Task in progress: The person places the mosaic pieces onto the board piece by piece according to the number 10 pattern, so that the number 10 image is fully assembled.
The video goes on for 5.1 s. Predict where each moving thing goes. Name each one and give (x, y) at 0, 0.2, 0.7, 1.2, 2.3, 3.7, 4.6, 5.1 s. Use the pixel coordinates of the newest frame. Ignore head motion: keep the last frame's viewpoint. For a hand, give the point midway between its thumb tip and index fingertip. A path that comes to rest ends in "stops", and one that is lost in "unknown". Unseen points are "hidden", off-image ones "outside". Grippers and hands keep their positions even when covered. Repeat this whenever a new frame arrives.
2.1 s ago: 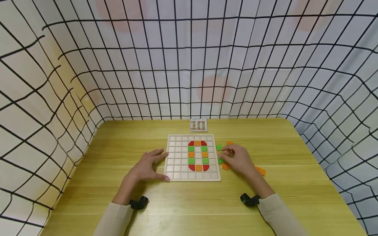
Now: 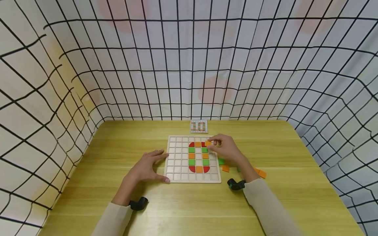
orange square tile: (208, 144) (196, 143) (177, 144) (173, 144) stops
green square tile: (220, 149) (220, 149) (220, 149) (220, 149) (220, 149) (220, 149) (212, 145) (196, 143)
right hand: (210, 145) (198, 143) (180, 145) (175, 143) (197, 143) (223, 150) (215, 146) (199, 144)

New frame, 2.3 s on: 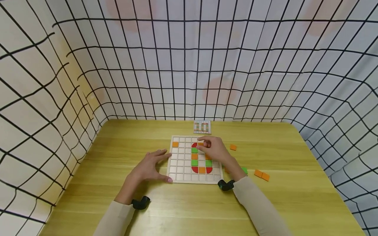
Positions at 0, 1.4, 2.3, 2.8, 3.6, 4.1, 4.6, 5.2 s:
green square tile: (223, 151) (223, 151) (216, 146) (199, 144) (184, 144) stops
right hand: (200, 144) (226, 151) (218, 147) (202, 144) (186, 143) (184, 144) (186, 143) (202, 145)

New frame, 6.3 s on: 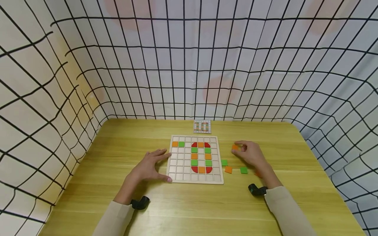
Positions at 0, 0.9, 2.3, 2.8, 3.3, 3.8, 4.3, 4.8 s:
orange square tile: (235, 147) (232, 147) (188, 146) (182, 149) stops
right hand: (235, 147) (234, 148) (190, 146) (183, 149) (183, 149) (184, 149) (197, 149) (218, 153)

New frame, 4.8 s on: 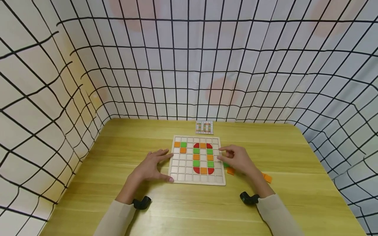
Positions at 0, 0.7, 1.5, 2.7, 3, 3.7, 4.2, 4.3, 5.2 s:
green square tile: (246, 172) (246, 172) (245, 168) (223, 157) (211, 153) (188, 154) (183, 156) stops
right hand: (220, 154) (245, 165) (247, 169) (225, 158) (213, 154) (189, 154) (184, 156) (184, 156) (190, 154)

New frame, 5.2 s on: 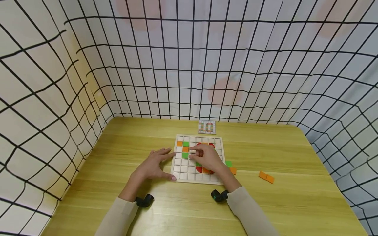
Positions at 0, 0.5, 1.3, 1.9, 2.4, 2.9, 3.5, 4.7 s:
orange square tile: (233, 171) (233, 171) (233, 171) (237, 171) (238, 170) (235, 165) (216, 158) (187, 160)
right hand: (192, 153) (209, 155) (233, 160) (241, 166) (241, 170) (238, 166) (220, 160) (191, 160)

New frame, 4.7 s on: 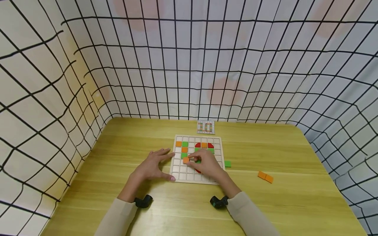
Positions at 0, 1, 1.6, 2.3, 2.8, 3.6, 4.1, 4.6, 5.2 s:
green square tile: (228, 164) (228, 164) (228, 164) (228, 164) (228, 164) (228, 162) (219, 158) (200, 162) (187, 167)
right hand: (190, 161) (187, 162) (201, 159) (227, 161) (231, 163) (232, 163) (222, 160) (203, 163) (191, 168)

